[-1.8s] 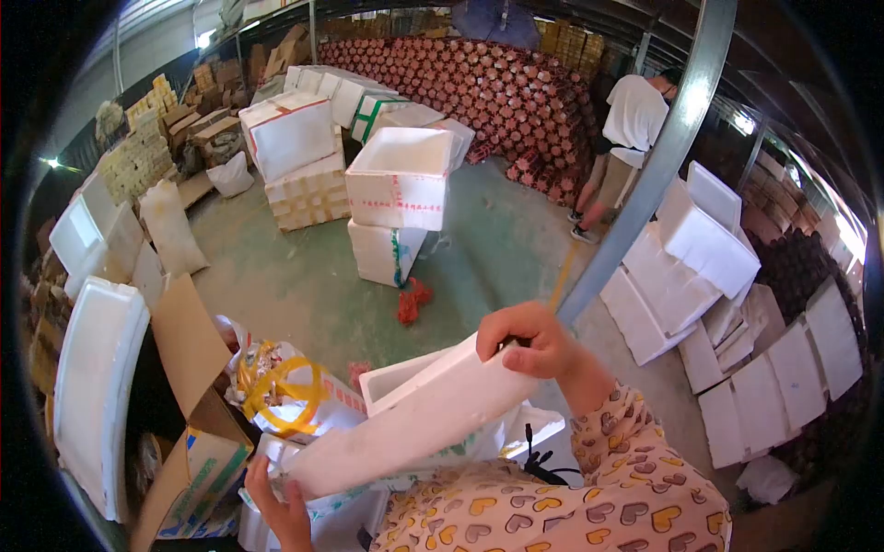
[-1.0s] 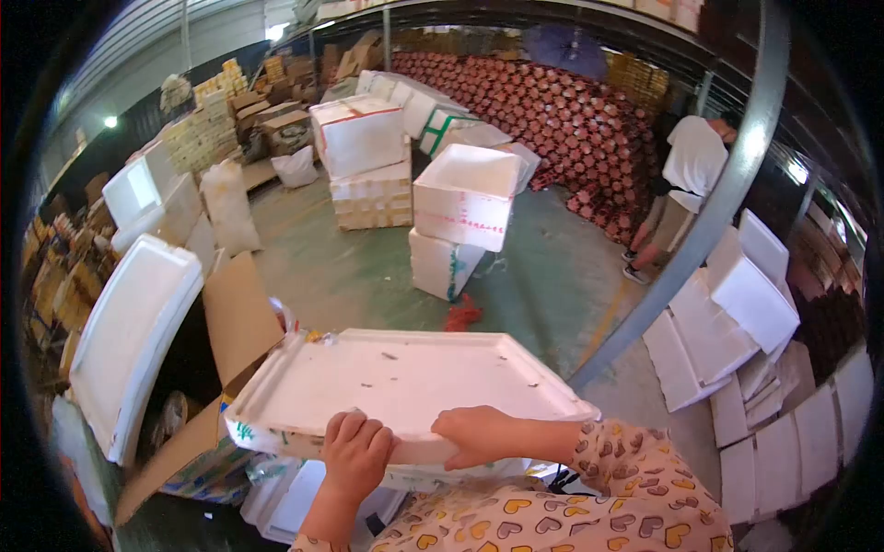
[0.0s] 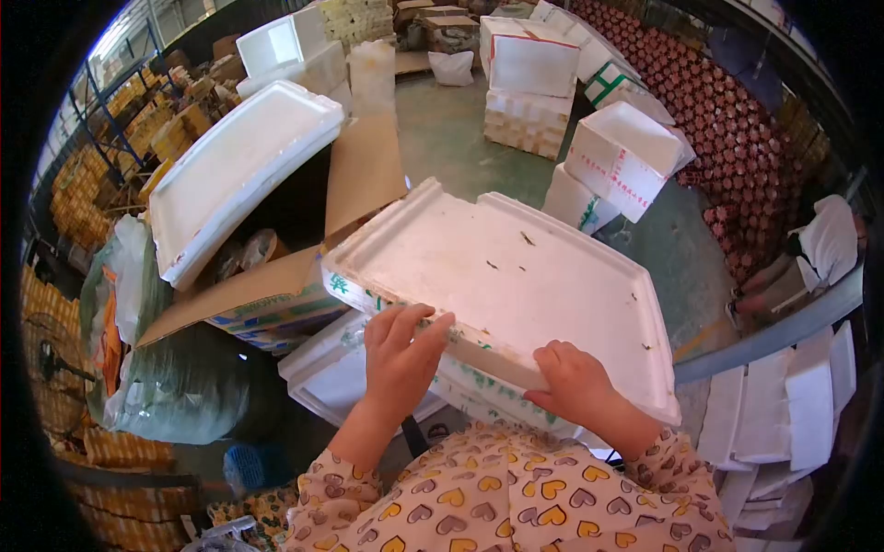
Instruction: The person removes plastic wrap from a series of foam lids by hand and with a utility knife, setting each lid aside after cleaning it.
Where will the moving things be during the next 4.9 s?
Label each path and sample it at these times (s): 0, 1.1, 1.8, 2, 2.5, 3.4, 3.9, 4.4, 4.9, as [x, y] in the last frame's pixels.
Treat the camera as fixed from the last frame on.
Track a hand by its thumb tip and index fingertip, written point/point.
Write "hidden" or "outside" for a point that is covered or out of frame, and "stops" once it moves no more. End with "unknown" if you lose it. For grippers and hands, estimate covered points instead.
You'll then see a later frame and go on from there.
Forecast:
white foam lid with a broken notch: [504, 297] [520, 296] [515, 286] [506, 288] [502, 280] [487, 256] [516, 325] [496, 302] [489, 316]
clear plastic wrap with green print: [373, 304] [390, 291] [400, 312] [384, 322] [404, 304] [314, 305] [305, 334] [343, 326] [368, 341]
left hand: [435, 341]/[443, 319] [477, 344]/[488, 328] [420, 344]/[426, 337] [381, 344]/[386, 341] [439, 328]/[409, 307] [311, 330]/[309, 327] [235, 363]/[240, 363] [413, 387]/[396, 361] [474, 421]/[478, 389]
right hand: [534, 398]/[543, 363] [536, 395]/[547, 363] [558, 388]/[567, 355] [558, 391]/[565, 353] [555, 379]/[566, 339] [617, 366]/[622, 342] [643, 350]/[639, 321] [623, 324]/[618, 293] [608, 338]/[600, 286]

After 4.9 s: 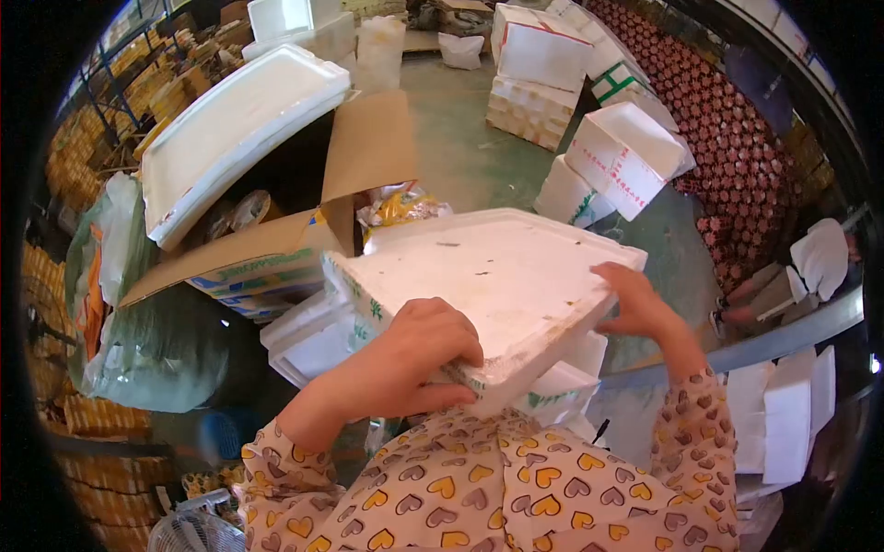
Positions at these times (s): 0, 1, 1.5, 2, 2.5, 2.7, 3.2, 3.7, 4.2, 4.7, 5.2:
white foam lid with a broken notch: [486, 293] [492, 331] [442, 316] [540, 291] [617, 197] [601, 196] [581, 204] [521, 222] [311, 183] [282, 408] [294, 402]
clear plastic wrap with green print: [356, 310] [364, 338] [375, 347] [341, 340] [275, 406] [328, 391] [264, 390] [276, 478] [292, 469] [322, 517] [382, 545]
left hand: [467, 397]/[475, 364] [456, 365]/[458, 354] [367, 340]/[368, 346] [245, 356]/[242, 361] [251, 372]/[254, 360] [272, 360]/[278, 359] [182, 402]/[193, 409] [216, 446]/[219, 448] [244, 462]/[247, 465] [294, 512]/[297, 518] [356, 532]/[357, 540]
right hand: [600, 327]/[596, 275] [491, 395]/[475, 354] [526, 361]/[530, 312] [655, 318]/[667, 278] [704, 305]/[714, 283] [705, 307]/[710, 288] [727, 322]/[721, 302] [729, 300]/[718, 270] [593, 202]/[580, 176] [363, 372]/[350, 340] [355, 369]/[346, 342]

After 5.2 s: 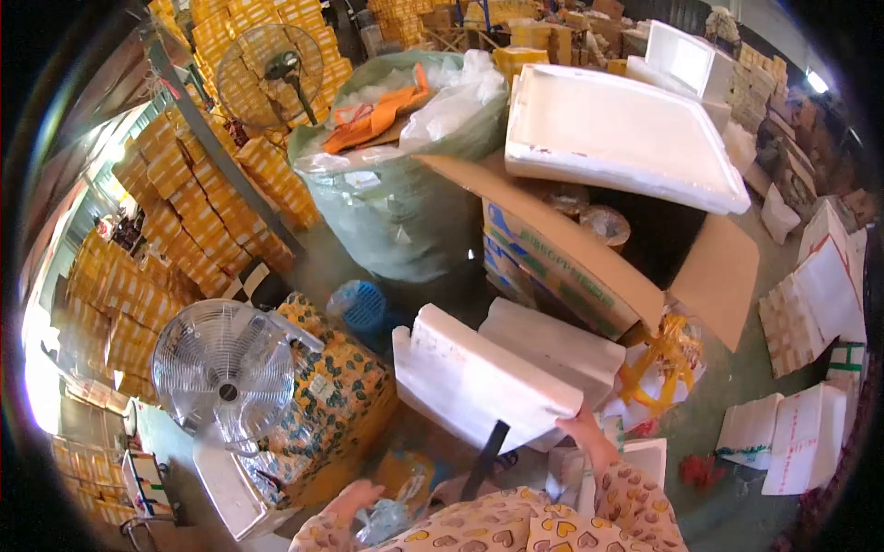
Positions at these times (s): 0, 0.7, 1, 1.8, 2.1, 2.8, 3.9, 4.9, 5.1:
clear plastic wrap with green print: [384, 517] [470, 447] [605, 427] [618, 481] [623, 516] [674, 514] [665, 471] [690, 500] [729, 445]
left hand: [383, 493]/[372, 494] [502, 436]/[498, 435] [595, 467]/[611, 455] [600, 450]/[611, 425] [615, 482]/[639, 460] [574, 448]/[570, 433] [634, 459]/[652, 420] [481, 466]/[481, 454] [459, 473]/[457, 462]
right hand: [555, 423]/[567, 395] [548, 468]/[567, 423] [566, 459]/[572, 438] [620, 489]/[668, 446] [607, 494]/[621, 453] [684, 495]/[701, 474] [625, 491]/[622, 467] [677, 512]/[677, 510] [680, 474]/[688, 467]

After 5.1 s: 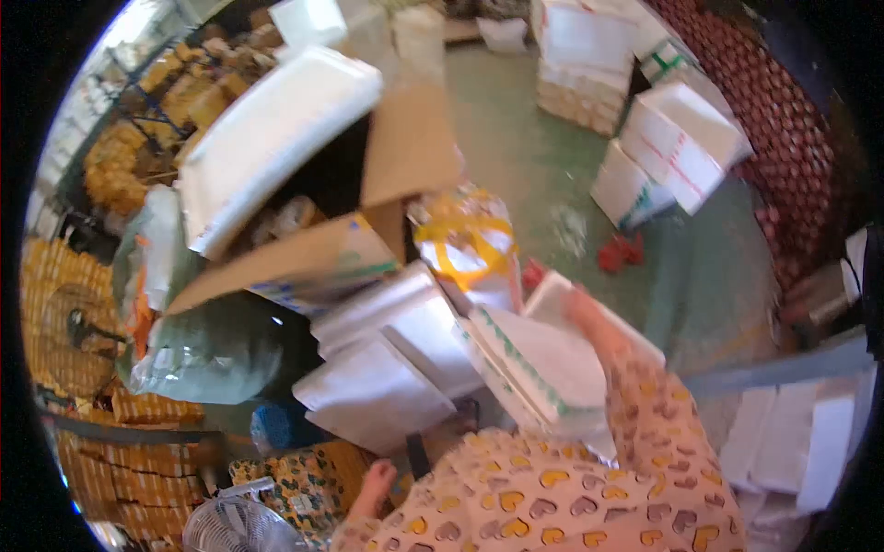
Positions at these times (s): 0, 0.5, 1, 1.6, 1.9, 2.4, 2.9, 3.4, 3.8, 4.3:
clear plastic wrap with green print: [569, 230] [566, 250] stops
white foam lid with green-printed tape: [539, 366] [533, 368] [598, 273] [601, 259] [642, 279] [623, 245] [612, 242] [466, 328] [410, 385] [444, 393]
left hand: [396, 469]/[391, 462] [406, 445]/[401, 441] [410, 373]/[399, 354] [445, 423]/[456, 414] [392, 357]/[372, 318] [347, 329]/[358, 324] [354, 315]/[384, 297] [355, 417]/[309, 345] [352, 408]/[300, 364] [410, 446]/[399, 421]
right hand: [558, 293]/[563, 279] [560, 393]/[572, 377] [776, 314]/[769, 284] [810, 355]/[797, 302] [821, 317]/[800, 280] [819, 314]/[803, 290] [809, 319]/[793, 302] [705, 299]/[718, 251] [510, 360]/[493, 297] [477, 427]/[457, 403]

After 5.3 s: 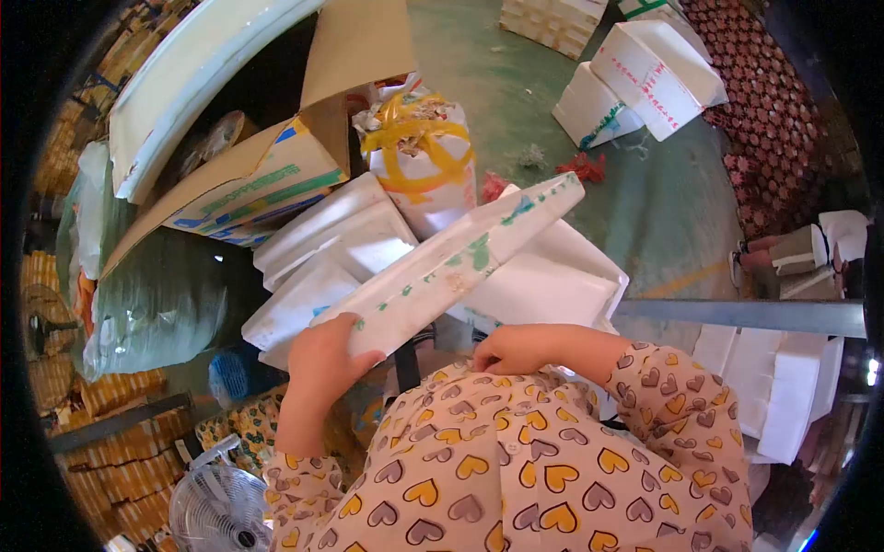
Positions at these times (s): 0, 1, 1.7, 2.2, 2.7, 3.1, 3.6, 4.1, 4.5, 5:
white foam lid with green-printed tape: [442, 272] [495, 258] [518, 249] [502, 228] [498, 229] [502, 226] [534, 229] [519, 216] [501, 226] [516, 213]
left hand: [376, 357]/[353, 322] [401, 342]/[377, 294] [395, 360]/[369, 311] [375, 369]/[353, 333] [364, 370]/[343, 345] [381, 356]/[352, 328] [372, 374]/[345, 341] [399, 366]/[370, 340] [414, 373]/[393, 355] [393, 373]/[381, 356]
right hand: [487, 376]/[482, 374] [522, 403]/[521, 399] [529, 364]/[523, 356] [633, 226]/[635, 207] [606, 255]/[604, 249] [637, 212]/[637, 194] [682, 154]/[691, 136] [597, 189]/[595, 181] [604, 196]/[607, 187] [667, 229]/[676, 231]

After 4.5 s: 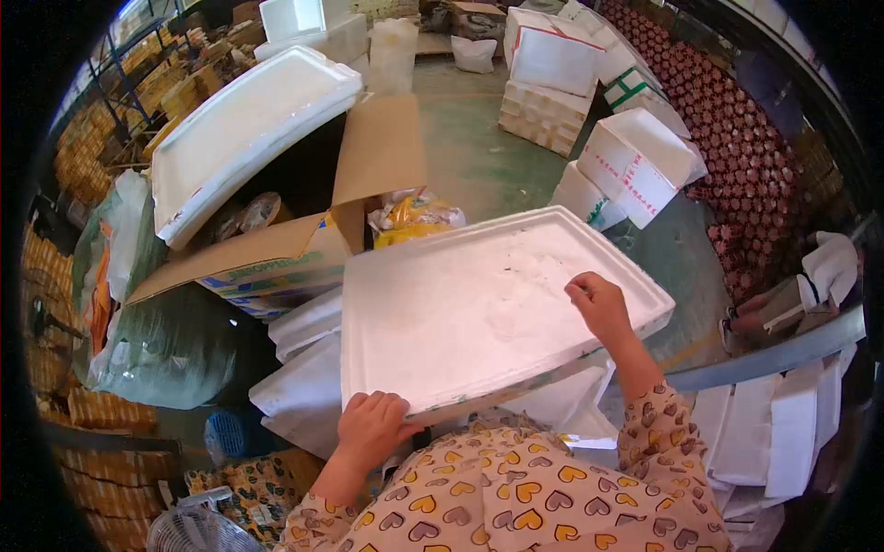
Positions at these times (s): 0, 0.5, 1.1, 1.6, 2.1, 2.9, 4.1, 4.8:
white foam lid with green-printed tape: [490, 315] [504, 306] [559, 273] [549, 292] [478, 320] [449, 346] [466, 356] [466, 329]
left hand: [418, 430]/[403, 411] [399, 432]/[390, 416] [371, 331]/[344, 292] [300, 280]/[299, 253] [415, 349]/[389, 292] [420, 375]/[406, 324] [432, 360]/[426, 327] [401, 378]/[383, 332]
right hand: [571, 287]/[575, 280] [635, 308]/[646, 309] [680, 334]/[700, 311] [692, 349]/[708, 329] [580, 341]/[576, 332] [465, 367]/[465, 348] [468, 376]/[469, 364] [605, 297]/[603, 292]

